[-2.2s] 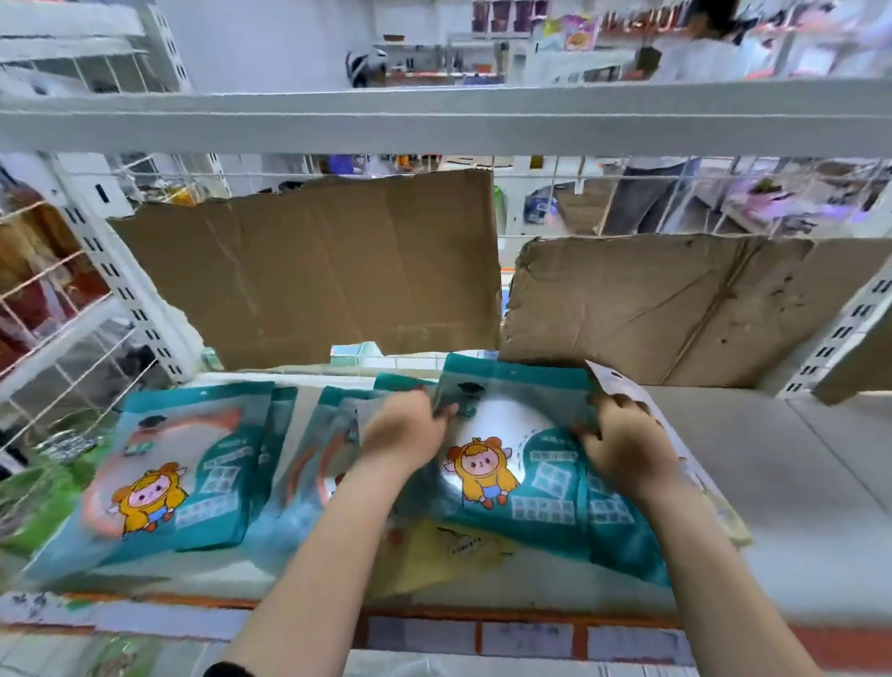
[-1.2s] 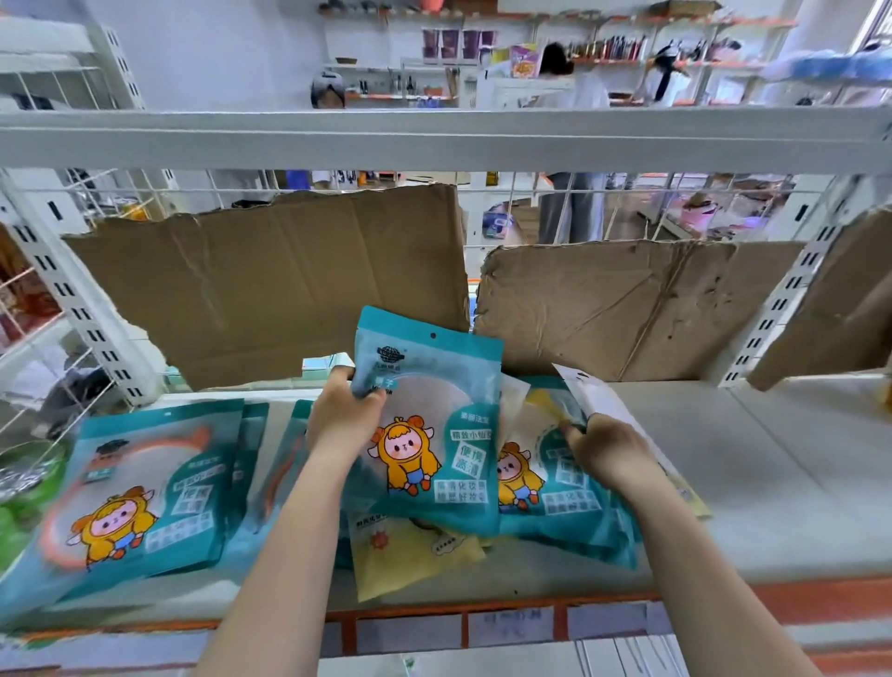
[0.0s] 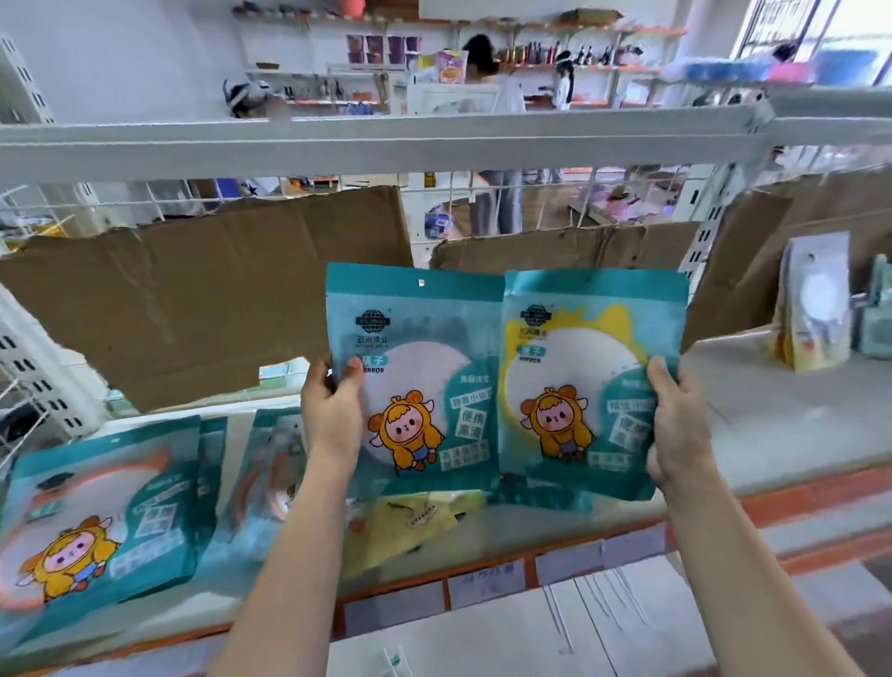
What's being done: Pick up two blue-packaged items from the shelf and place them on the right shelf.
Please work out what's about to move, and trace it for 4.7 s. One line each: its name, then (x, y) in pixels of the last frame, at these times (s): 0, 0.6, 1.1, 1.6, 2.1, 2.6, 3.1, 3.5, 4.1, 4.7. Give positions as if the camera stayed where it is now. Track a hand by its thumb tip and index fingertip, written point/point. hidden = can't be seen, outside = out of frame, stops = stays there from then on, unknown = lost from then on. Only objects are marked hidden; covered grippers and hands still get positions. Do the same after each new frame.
teal packet with grey round mirror: (415, 380) (652, 382) outside outside outside outside outside outside outside outside
teal packet with yellow round mirror: (588, 381) (865, 433) outside outside outside outside outside outside outside outside
left hand: (355, 356)/(362, 353) (587, 347)/(597, 356) (855, 357)/(872, 360) outside outside outside outside outside outside outside
right hand: (651, 355)/(640, 358) outside outside outside outside outside outside outside outside outside

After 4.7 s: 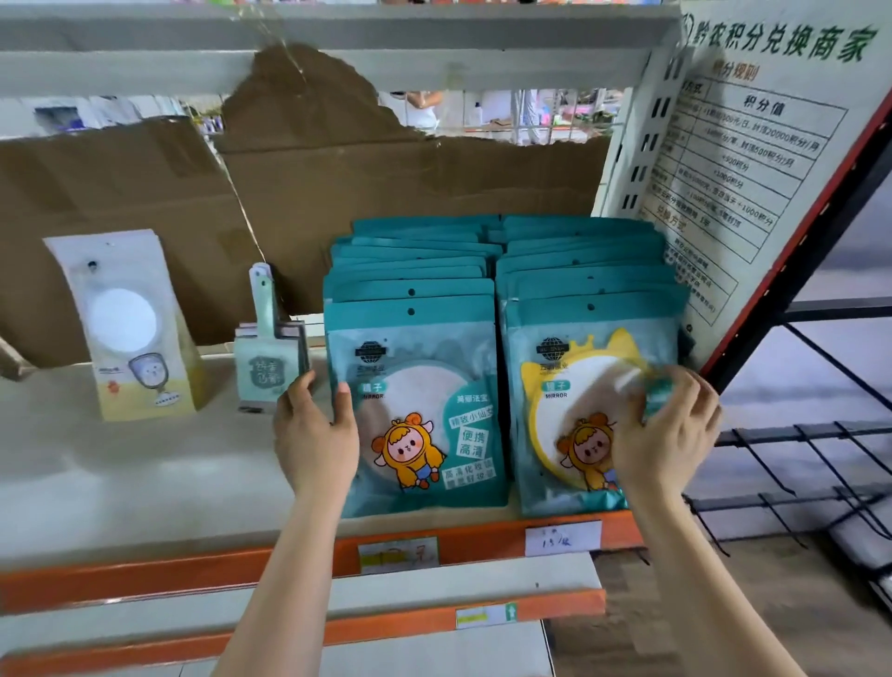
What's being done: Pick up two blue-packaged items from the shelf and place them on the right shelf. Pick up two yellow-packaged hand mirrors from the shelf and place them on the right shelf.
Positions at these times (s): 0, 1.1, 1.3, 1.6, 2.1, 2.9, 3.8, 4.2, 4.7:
left hand: (341, 382)/(312, 375) outside outside outside outside outside outside outside outside
right hand: (641, 389)/(663, 371) (2, 510)/(29, 452) outside outside outside outside outside outside outside

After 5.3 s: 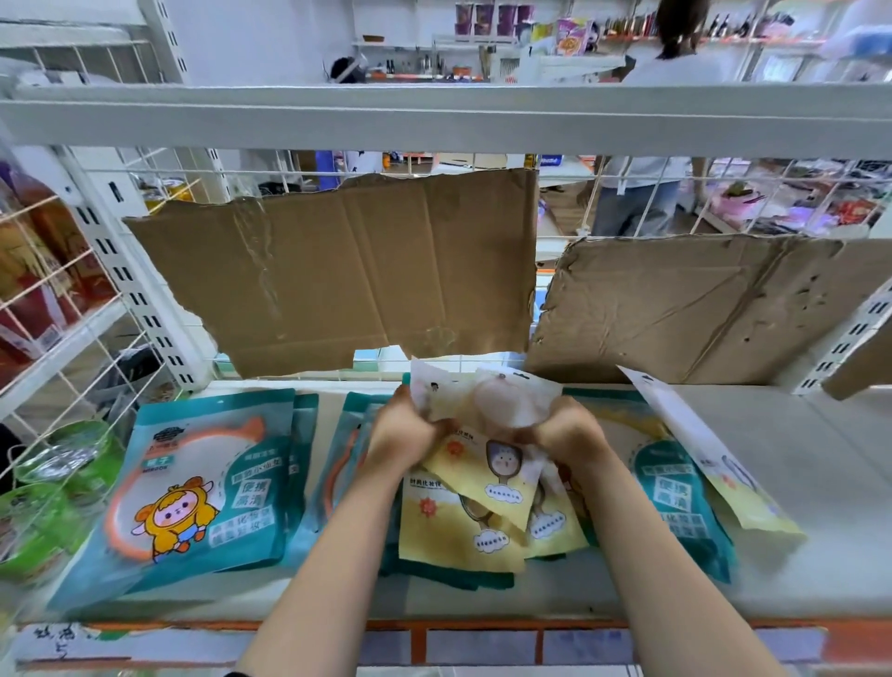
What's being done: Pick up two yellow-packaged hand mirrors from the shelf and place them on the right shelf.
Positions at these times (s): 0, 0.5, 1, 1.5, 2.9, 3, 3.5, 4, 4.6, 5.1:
yellow-packaged green hand mirror: (449, 489) (405, 448) (425, 429) (639, 481) outside outside outside outside outside outside
yellow-packaged pink hand mirror: (498, 441) (478, 413) (574, 411) (807, 523) outside outside outside outside outside outside
left hand: (456, 412)/(433, 399) (422, 385)/(413, 379) (409, 354)/(412, 365) (615, 389)/(613, 412) outside outside outside outside outside outside
right hand: (509, 421)/(547, 409) (516, 403)/(514, 402) (626, 361)/(604, 362) (884, 469)/(853, 490) outside outside outside outside outside outside

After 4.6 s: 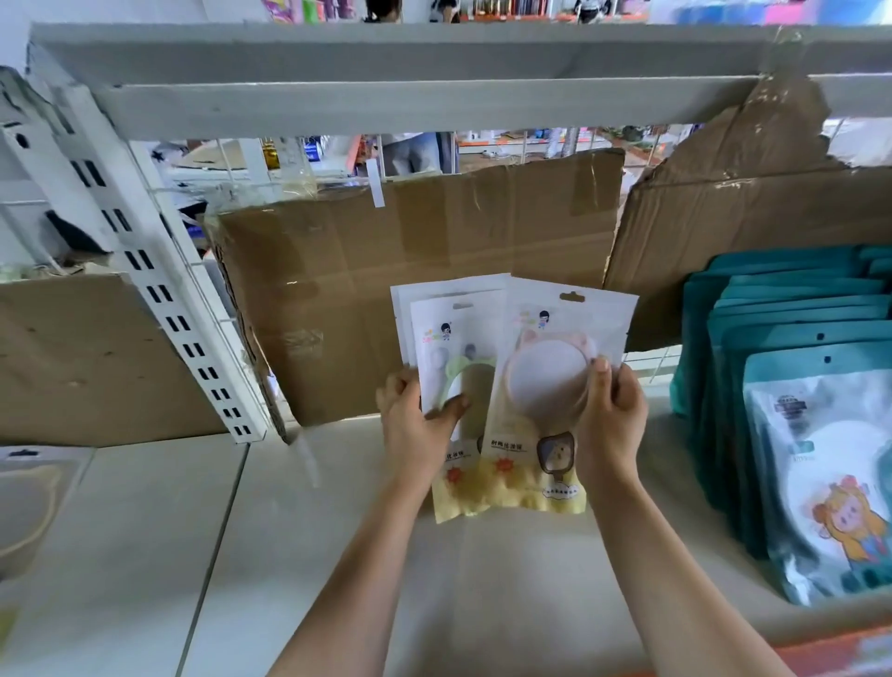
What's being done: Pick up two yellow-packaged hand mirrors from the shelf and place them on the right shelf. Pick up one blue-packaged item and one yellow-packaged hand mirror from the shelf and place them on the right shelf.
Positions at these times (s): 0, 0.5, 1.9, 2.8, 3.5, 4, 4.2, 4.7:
yellow-packaged green hand mirror: (457, 398) (422, 383) (419, 371) hidden hidden hidden hidden hidden
yellow-packaged pink hand mirror: (553, 395) (489, 390) (466, 361) stops
left hand: (465, 395)/(439, 379) (422, 370)/(426, 368) (393, 394)/(377, 379) outside/(125, 649) outside outside outside outside
right hand: (603, 359)/(593, 393) (533, 353)/(520, 367) (506, 387)/(524, 371) (351, 608)/(370, 531) outside outside outside outside

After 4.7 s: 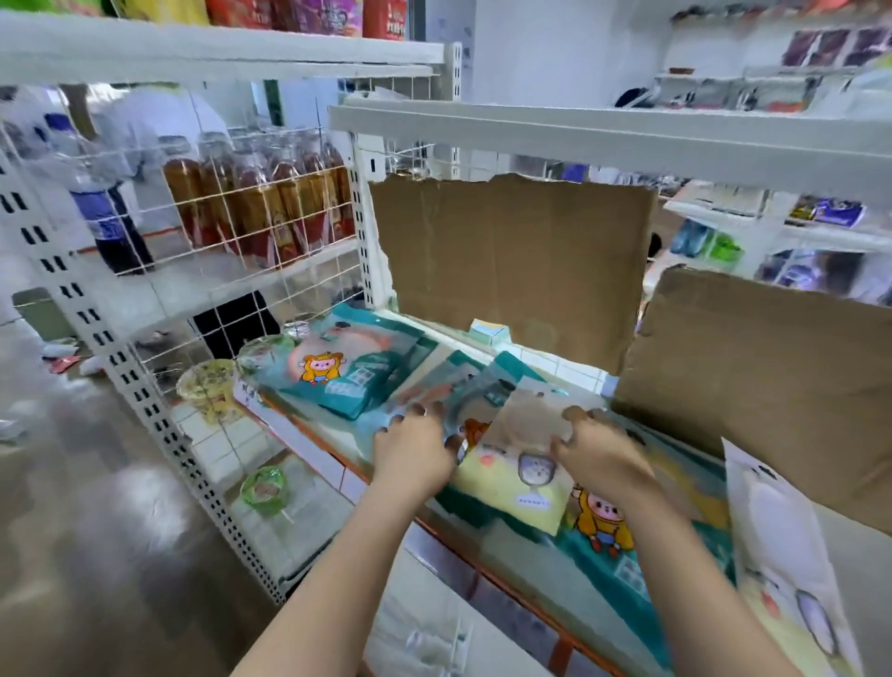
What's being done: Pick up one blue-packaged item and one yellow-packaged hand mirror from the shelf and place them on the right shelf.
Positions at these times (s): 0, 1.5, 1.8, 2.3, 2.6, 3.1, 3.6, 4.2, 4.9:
yellow-packaged yellow hand mirror: (527, 454) (513, 442) (521, 410) (565, 400) (654, 456) outside hidden hidden hidden
teal packet with grey round mirror: (477, 419) (460, 409) (453, 369) (473, 338) (524, 343) outside outside outside outside
left hand: (457, 430)/(439, 404) (486, 382)/(484, 365) (467, 342)/(467, 326) (465, 322)/(468, 318) (503, 312)/(502, 308) (861, 578)/(885, 568) outside outside outside
right hand: (555, 432)/(563, 410) (556, 429)/(552, 425) (563, 405)/(564, 389) (632, 412)/(627, 392) (737, 486)/(734, 477) outside unknown

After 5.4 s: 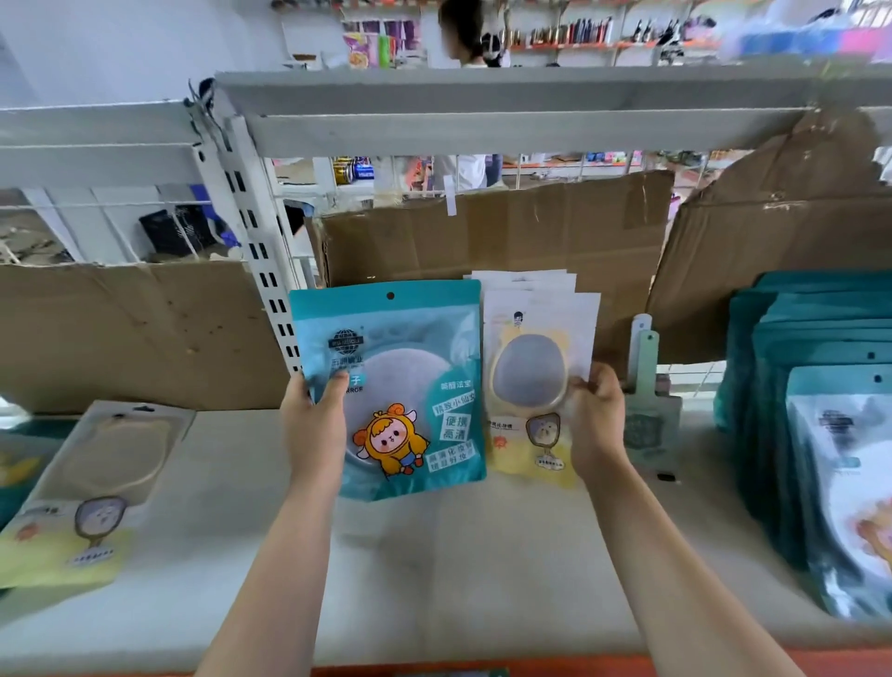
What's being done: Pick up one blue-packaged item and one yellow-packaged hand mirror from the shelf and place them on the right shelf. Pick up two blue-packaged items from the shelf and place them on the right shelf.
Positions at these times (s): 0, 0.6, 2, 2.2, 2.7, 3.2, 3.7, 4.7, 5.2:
teal packet with grey round mirror: (394, 389) (401, 387) outside outside outside outside outside hidden hidden
left hand: (341, 368)/(337, 367) (347, 364)/(343, 354) (820, 445)/(782, 432) (863, 452)/(815, 436) (844, 483)/(775, 443) (778, 503)/(721, 456) (573, 633)/(517, 592) outside outside
right hand: (578, 382)/(569, 369) (561, 370)/(569, 359) outside outside outside outside (691, 582)/(661, 521) (187, 604)/(195, 554) (11, 565)/(34, 527)

